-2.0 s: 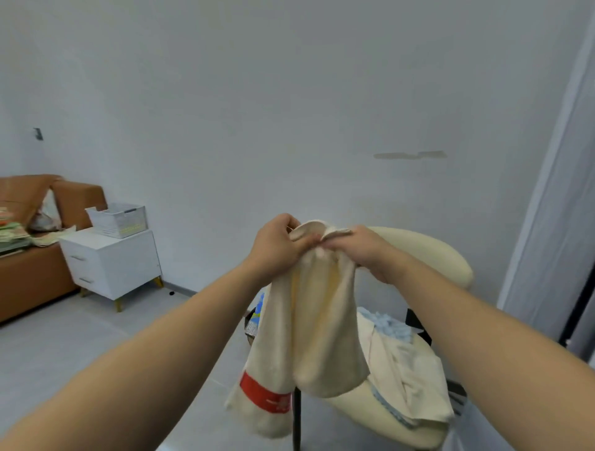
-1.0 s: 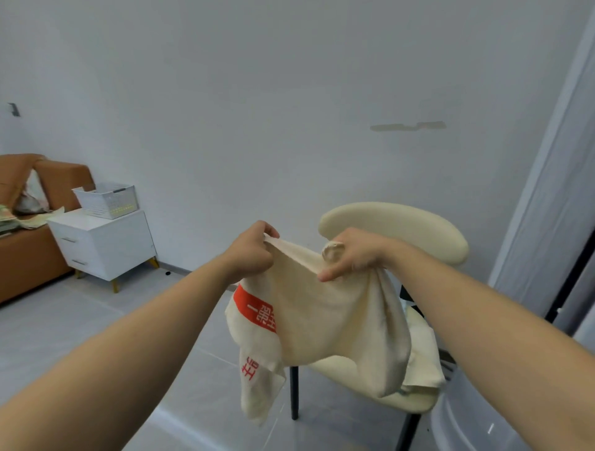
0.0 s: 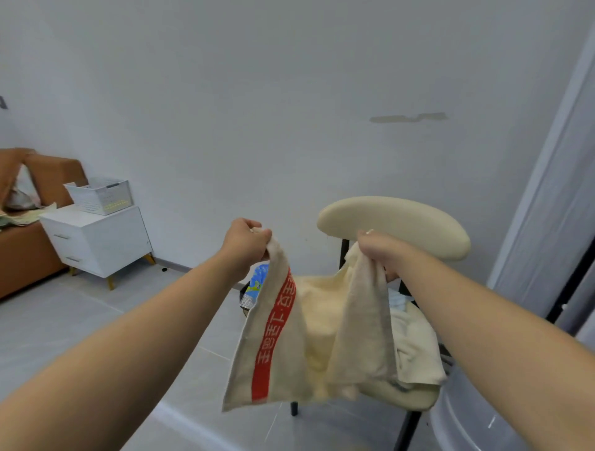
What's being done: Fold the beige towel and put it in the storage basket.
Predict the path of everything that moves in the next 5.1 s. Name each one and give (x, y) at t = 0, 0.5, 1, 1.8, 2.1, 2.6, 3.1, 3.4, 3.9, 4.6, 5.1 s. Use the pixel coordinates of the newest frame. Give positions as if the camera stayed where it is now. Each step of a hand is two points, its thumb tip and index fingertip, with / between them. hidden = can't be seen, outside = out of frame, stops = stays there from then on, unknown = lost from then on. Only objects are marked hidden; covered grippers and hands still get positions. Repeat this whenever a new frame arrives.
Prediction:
beige towel with red stripe: (316, 330) (301, 312) (291, 317) (272, 301) (271, 291) (289, 294) (272, 309) (266, 321) (316, 325) (308, 287) (319, 301)
left hand: (268, 233)/(259, 229) (270, 242)/(291, 246) (309, 244)/(295, 244) (241, 211)/(250, 203) (198, 226)/(206, 223) (214, 227)/(214, 234) (273, 238)/(263, 225) (281, 249)/(266, 234) (299, 266)/(289, 255) (245, 290)/(256, 290) (245, 273)/(243, 271)
right hand: (365, 233)/(360, 247) (311, 245)/(306, 246) (299, 243)/(308, 253) (341, 329)/(343, 328) (335, 253)/(364, 265) (355, 227)/(355, 232) (313, 260)/(316, 245) (281, 246)/(288, 242) (302, 240)/(299, 242) (357, 206)/(355, 206) (381, 232)/(386, 232)

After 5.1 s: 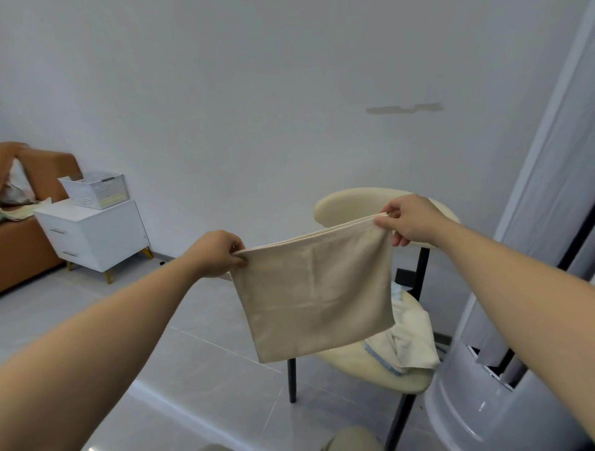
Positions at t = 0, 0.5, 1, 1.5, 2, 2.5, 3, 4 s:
beige towel with red stripe: (316, 288) (324, 292) (325, 293) (310, 343) (258, 306) (282, 325) (288, 318) (294, 313)
left hand: (243, 261)/(241, 260) (259, 253)/(259, 251) (271, 252)/(265, 251) (247, 240)/(260, 235) (254, 236)/(274, 240) (285, 258)/(274, 240) (288, 262)/(276, 244) (262, 290)/(260, 279)
right hand: (376, 220)/(382, 220) (392, 236)/(396, 237) (381, 263)/(379, 250) (312, 337)/(305, 321) (279, 320)/(267, 309) (283, 267)/(293, 263) (289, 263)/(291, 255) (316, 269)/(323, 263)

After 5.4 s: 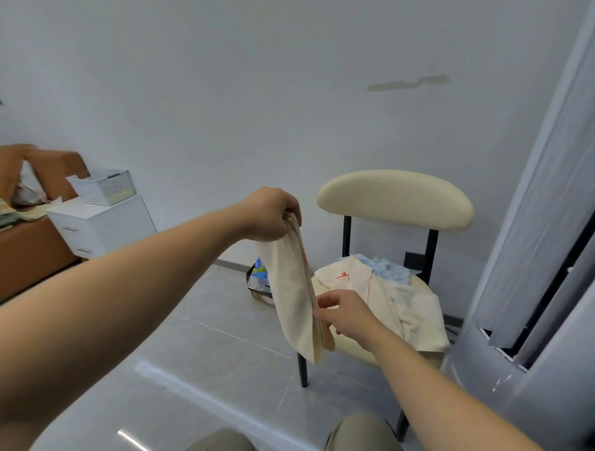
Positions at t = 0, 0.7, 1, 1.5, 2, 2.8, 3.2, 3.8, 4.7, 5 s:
beige towel with red stripe: (293, 288) (288, 277) (283, 277) (301, 278) (328, 284) (369, 292) (374, 339) (365, 322) (332, 330) (327, 333)
left hand: (276, 216)/(300, 224) (274, 207)/(289, 210) (260, 215)/(272, 214) (232, 253)/(234, 249) (273, 255)/(264, 265) (303, 306)/(314, 291) (326, 334)/(327, 335) (307, 316)/(313, 290) (330, 294)/(334, 264) (353, 295)/(335, 263)
right hand: (313, 308)/(312, 306) (320, 331)/(326, 326) (334, 327)/(332, 332) (380, 258)/(373, 251) (400, 253)/(399, 256) (447, 308)/(436, 288) (434, 344)/(425, 339) (427, 321)/(420, 291) (344, 319)/(337, 274) (345, 318)/(340, 272)

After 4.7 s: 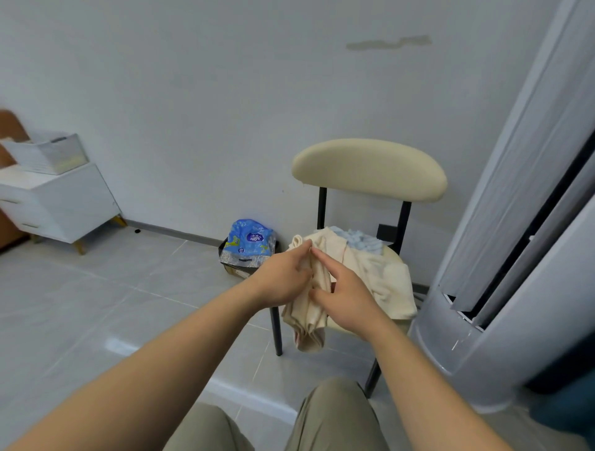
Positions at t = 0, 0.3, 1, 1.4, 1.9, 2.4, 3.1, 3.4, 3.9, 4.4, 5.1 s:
beige towel with red stripe: (307, 302) (302, 305) (295, 303) (289, 296) (302, 295) (303, 297) (282, 282) (278, 264) (280, 258) (270, 263) (297, 283)
left hand: (305, 266)/(309, 236) (328, 267)/(310, 234) (288, 291)/(316, 243) (269, 280)/(296, 276) (271, 275)/(263, 275) (293, 289)/(295, 259) (280, 230)/(266, 241) (270, 209)/(257, 230) (258, 208)/(250, 226) (283, 213)/(265, 224) (267, 226)/(270, 247)
right hand: (318, 291)/(312, 245) (320, 289)/(316, 243) (321, 272)/(325, 236) (321, 273)/(325, 265) (329, 262)/(339, 261) (315, 260)/(322, 254) (341, 268)/(332, 284) (326, 262)/(325, 256) (302, 286)/(296, 280) (311, 270)/(293, 280) (336, 228)/(324, 249)

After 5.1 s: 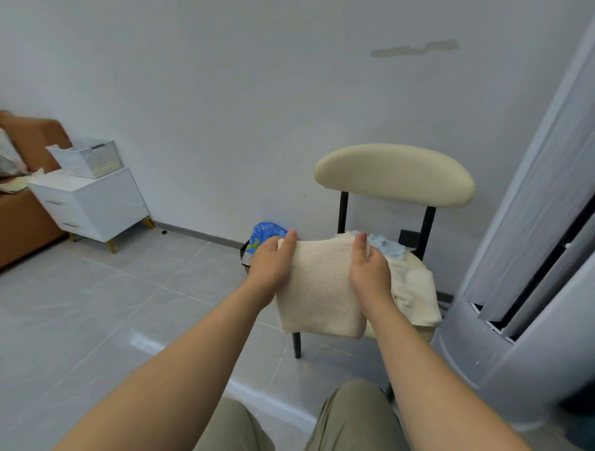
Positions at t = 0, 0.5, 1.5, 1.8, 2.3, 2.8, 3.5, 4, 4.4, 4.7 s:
beige towel with red stripe: (321, 284) (330, 285) (316, 291) (296, 271) (227, 109) outside outside outside outside outside
left hand: (293, 228)/(295, 249) (300, 241)/(305, 267) (284, 266)/(286, 284) (273, 253)/(277, 268) (216, 123)/(223, 144) outside (63, 8)/(69, 35) outside/(10, 49) outside outside
right hand: (361, 231)/(348, 251) (373, 230)/(366, 241) (355, 264)/(349, 279) (334, 250)/(330, 270) (284, 117)/(284, 149) outside/(222, 10) (137, 17)/(141, 50) (59, 29)/(70, 59) (20, 45)/(28, 68) (36, 76)/(45, 97)

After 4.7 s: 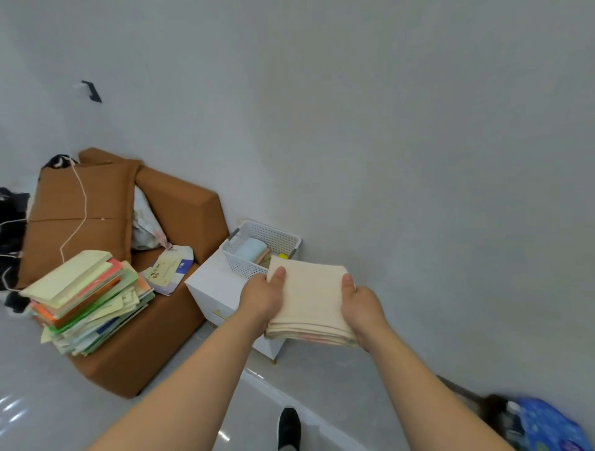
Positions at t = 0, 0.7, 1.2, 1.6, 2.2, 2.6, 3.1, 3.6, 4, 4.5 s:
beige towel with red stripe: (310, 299) (252, 235) (249, 238) (271, 252) (271, 260) (274, 265) (271, 253) (271, 253) (271, 253) hidden
left hand: (280, 264)/(279, 281) (242, 222)/(240, 222) (237, 234)/(249, 236) (258, 261)/(270, 248) (255, 264)/(270, 252) (262, 262)/(273, 251) (248, 248)/(256, 247) (270, 231)/(277, 231) (335, 274)/(342, 273) outside
right hand: (350, 274)/(345, 296) (268, 227)/(279, 230) (259, 240)/(268, 239) (270, 261)/(283, 250) (276, 270)/(287, 257) (285, 276)/(288, 263) (274, 256)/(284, 250) (288, 235)/(293, 242) (370, 290)/(365, 290) outside

